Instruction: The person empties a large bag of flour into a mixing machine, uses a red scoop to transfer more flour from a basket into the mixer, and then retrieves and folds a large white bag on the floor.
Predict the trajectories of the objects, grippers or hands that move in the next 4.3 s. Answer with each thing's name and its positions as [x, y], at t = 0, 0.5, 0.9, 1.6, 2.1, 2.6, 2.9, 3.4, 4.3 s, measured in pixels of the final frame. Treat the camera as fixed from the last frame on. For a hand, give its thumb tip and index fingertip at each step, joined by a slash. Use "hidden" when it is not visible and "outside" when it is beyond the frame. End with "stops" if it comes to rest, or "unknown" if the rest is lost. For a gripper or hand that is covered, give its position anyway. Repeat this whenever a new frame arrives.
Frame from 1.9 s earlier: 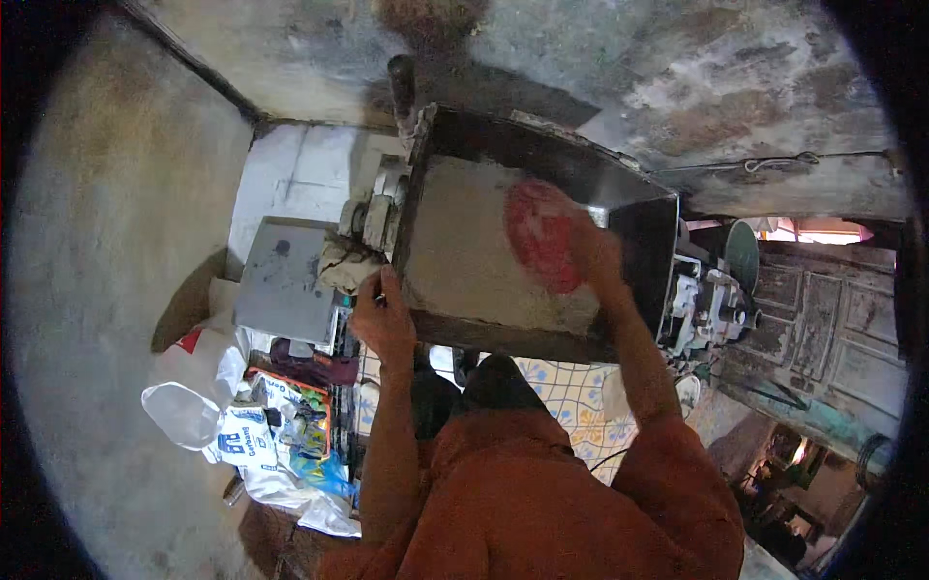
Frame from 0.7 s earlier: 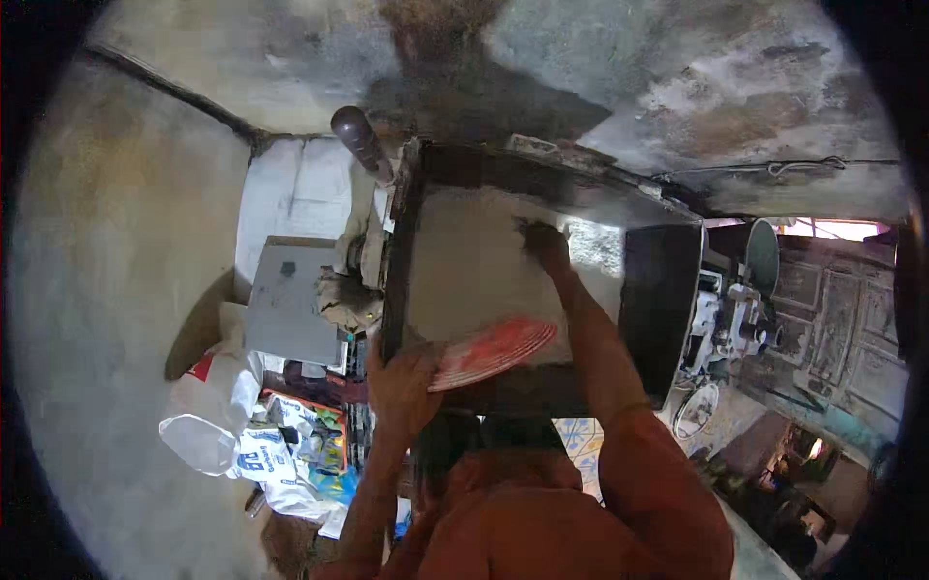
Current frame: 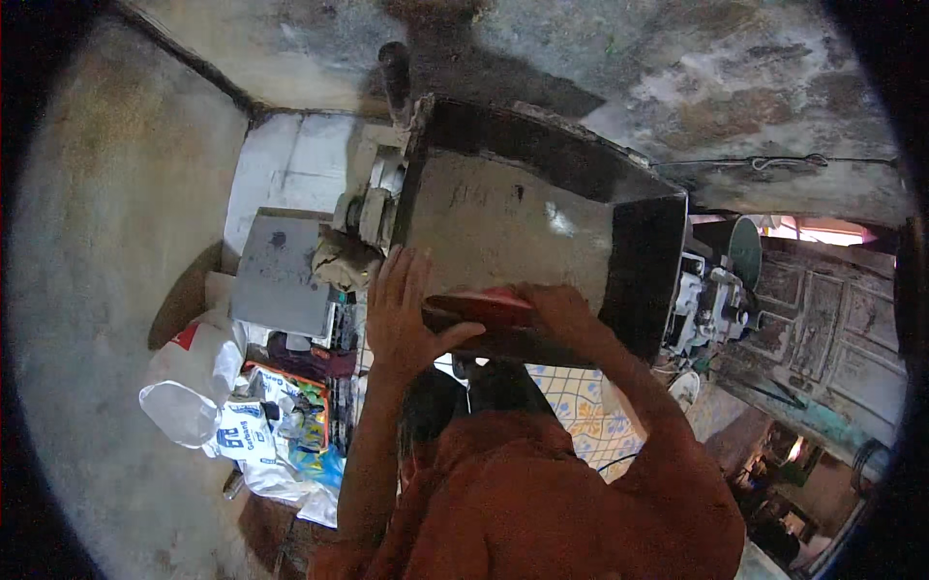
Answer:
red plastic plate: [480, 306] [588, 235] [502, 216] [577, 289] [469, 301] [561, 218] [458, 232] [619, 268] [519, 252]
left hand: [479, 323]/[432, 259] [467, 306]/[425, 259] [452, 299]/[417, 262] [443, 294]/[422, 268] [431, 286]/[421, 264] [432, 289]/[417, 265] [427, 289]/[415, 268] [435, 288]/[423, 275] [432, 288]/[421, 278]
right hand: [517, 322]/[507, 295] [599, 252]/[609, 229] [520, 229]/[528, 210] [598, 299]/[594, 271] [497, 318]/[490, 296] [568, 226]/[581, 212] [478, 236]/[485, 219] [630, 280]/[642, 267] [551, 253]/[549, 236]

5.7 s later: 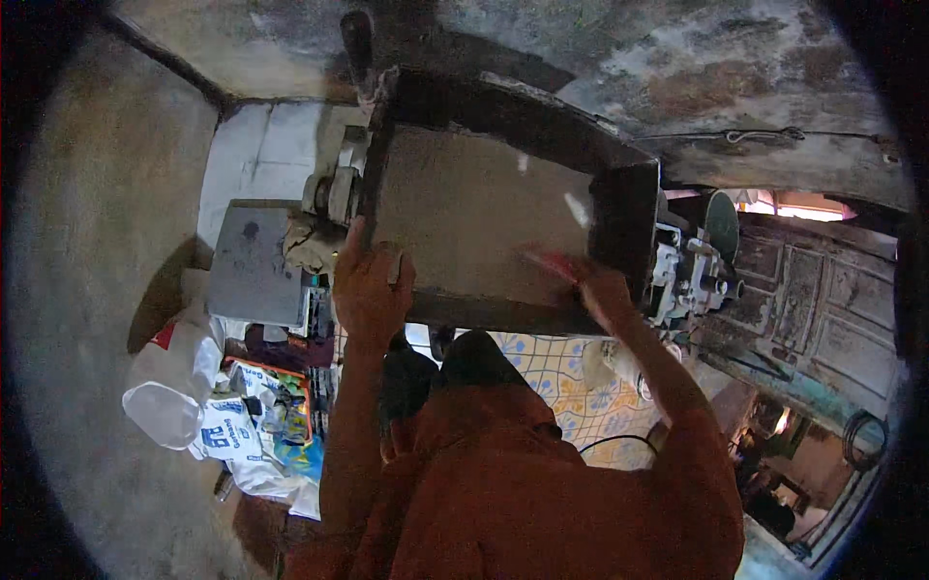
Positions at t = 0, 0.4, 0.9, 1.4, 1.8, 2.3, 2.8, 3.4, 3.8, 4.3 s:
red plastic plate: [557, 265] [565, 251] [558, 224] [579, 217] [585, 230] [571, 196] [545, 186] [545, 183] [544, 182] [529, 191]
left hand: [405, 260]/[396, 250] [403, 257]/[393, 248] [407, 256]/[394, 236] [598, 272]/[555, 225] [550, 210]/[532, 165] [527, 169]/[513, 166] [507, 164]/[492, 162] [501, 160]/[487, 157] [497, 169]/[483, 165] [481, 198]/[475, 178]
right hand: [578, 281]/[572, 260] [602, 264]/[597, 257] [595, 235]/[592, 215] [620, 233]/[625, 220] [631, 213]/[628, 206] [568, 193]/[569, 166] [543, 210]/[526, 188] [536, 229]/[512, 210] [518, 219]/[504, 190] [559, 242]/[550, 218]

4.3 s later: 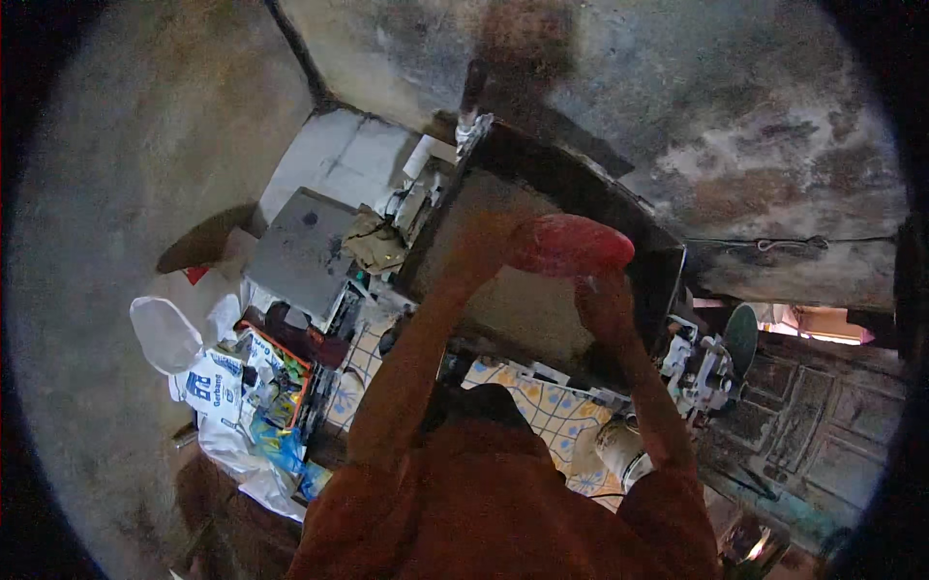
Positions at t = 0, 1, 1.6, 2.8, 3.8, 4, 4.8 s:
red plastic plate: [569, 246] [609, 284] [415, 339] [275, 351] [270, 362] stops
small clear bag of white powder: hidden hidden hidden [266, 377] [349, 383] [355, 379] [345, 406]
scissors with teal handles: hidden hidden hidden hidden [374, 370] [379, 371] [387, 348]
left hand: [530, 235]/[529, 220] [482, 264]/[462, 237] [388, 392]/[391, 375] [296, 382]/[286, 384] [359, 394]/[353, 391] [365, 388]/[359, 387] [347, 421]/[348, 421]
right hand: [584, 297]/[582, 274] [641, 304]/[638, 284] [453, 336]/[459, 311] [283, 346]/[285, 338] [383, 377]/[387, 370] [390, 369]/[383, 361] [392, 348]/[394, 337]

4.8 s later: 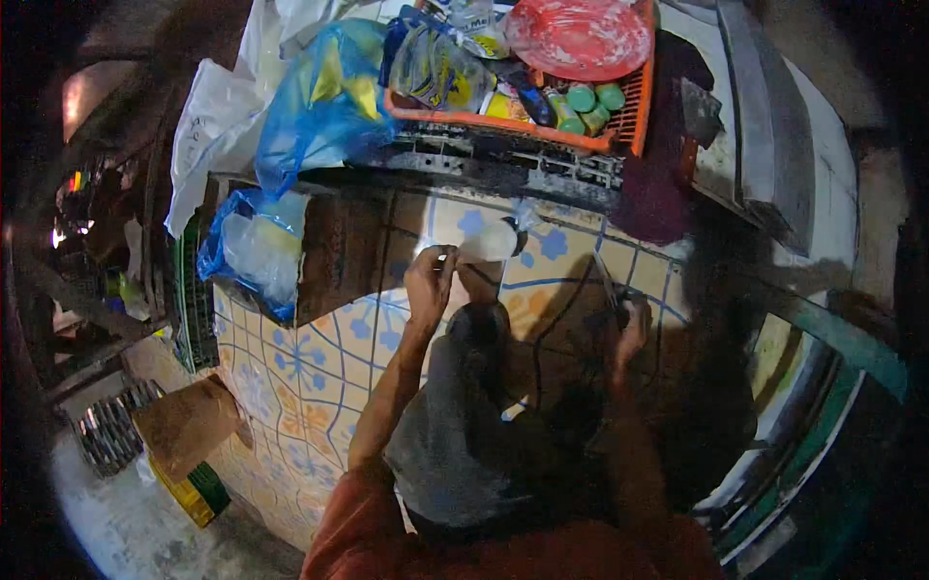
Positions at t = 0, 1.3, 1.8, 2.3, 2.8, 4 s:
small clear bag of white powder: [491, 241] [455, 243] [459, 241] [477, 238] [479, 242] [486, 240]
scissors with teal handles: [613, 294] [546, 295] [523, 319] [493, 283] [490, 285] [481, 276]
left hand: [454, 254]/[451, 254] [439, 254]/[452, 271] [445, 259]/[452, 260] [454, 251]/[462, 259] stops
right hand: [622, 311]/[631, 302] [548, 321]/[557, 312] [541, 331]/[536, 339] [514, 289]/[510, 307] [499, 288]/[492, 303] [489, 290]/[485, 301]

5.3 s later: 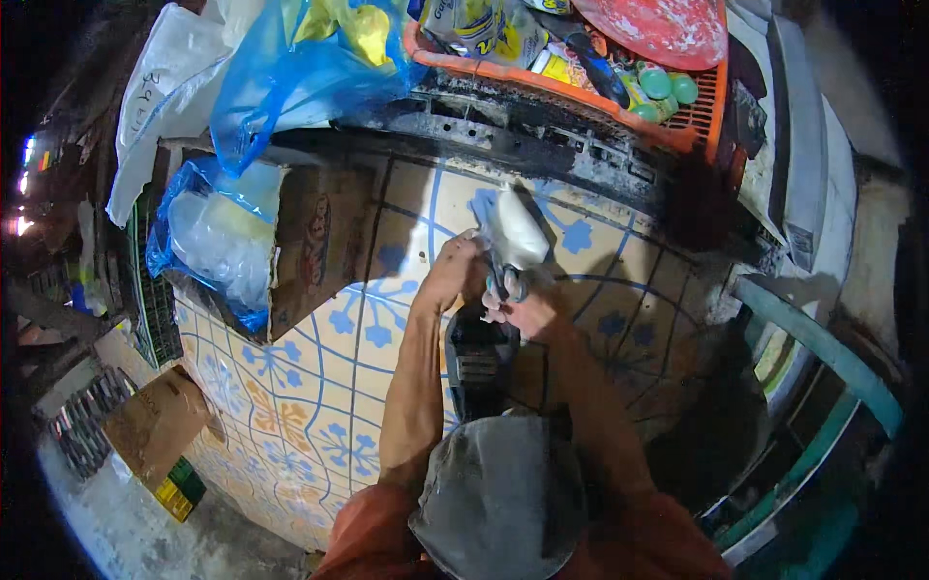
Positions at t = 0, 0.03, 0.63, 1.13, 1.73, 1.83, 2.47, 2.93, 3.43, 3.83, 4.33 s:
small clear bag of white powder: [517, 229] [513, 229] [510, 230] [515, 225] [505, 225] [506, 221] [508, 222] [518, 225] [705, 401] hidden hidden
scissors with teal handles: [496, 264] [496, 266] [501, 275] [498, 269] [692, 97] [689, 55] [660, 39] [660, 39] [660, 39] hidden hidden
left hand: [473, 237]/[484, 249] [472, 237]/[483, 249] [469, 240]/[484, 243] [473, 239]/[492, 235] [460, 232]/[470, 237] [458, 225]/[462, 237] [460, 220]/[471, 227] [484, 211]/[497, 207] [798, 450]/[760, 422] unknown
right hand: [509, 279]/[497, 293] [511, 279]/[498, 293] [509, 295]/[496, 298] [520, 288]/[504, 293] [695, 160]/[724, 149] [692, 103]/[728, 102] [550, 269]/[559, 227] [511, 252]/[527, 203] [710, 383]/[626, 350] unknown

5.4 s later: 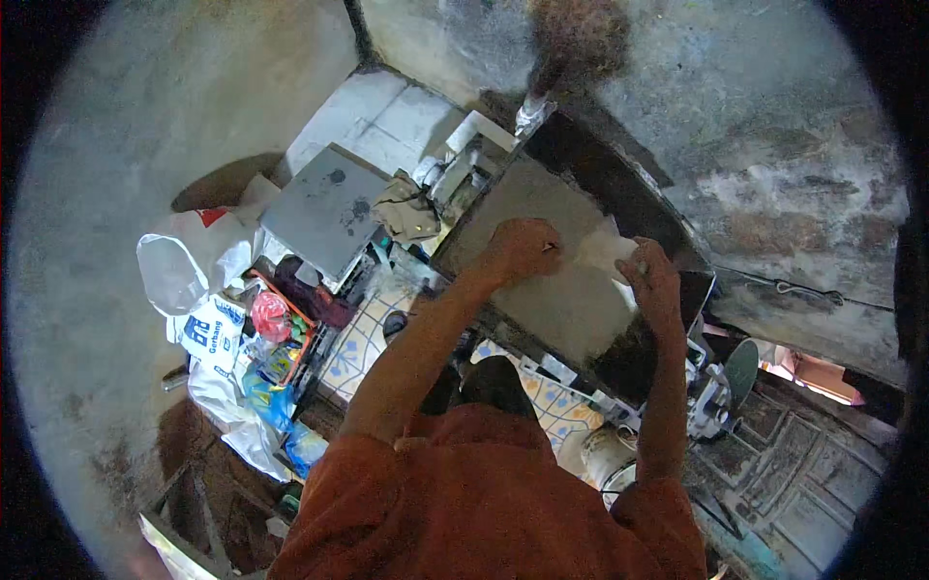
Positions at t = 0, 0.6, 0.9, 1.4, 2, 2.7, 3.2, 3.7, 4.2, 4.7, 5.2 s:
small clear bag of white powder: [601, 252] [617, 285] [622, 289] [620, 284] [612, 284] [609, 279] [608, 280] [617, 286] [624, 283] [613, 286] [615, 282]
left hand: [554, 251]/[552, 245] [585, 280]/[580, 273] [588, 280]/[582, 269] [586, 280]/[582, 271] [578, 280]/[578, 274] [574, 281]/[568, 273] [575, 277]/[576, 260] [585, 284]/[578, 276] [610, 279]/[604, 274] [578, 295]/[580, 272] [588, 267]/[580, 255]
right hand: [622, 262]/[632, 253] [638, 299]/[650, 278] [647, 306]/[657, 290] [650, 298]/[653, 292] [637, 301]/[642, 289] [636, 300]/[634, 294] [631, 303]/[633, 299] [631, 313]/[647, 296] [636, 312]/[635, 299] [646, 298]/[644, 299] [640, 307]/[642, 308]

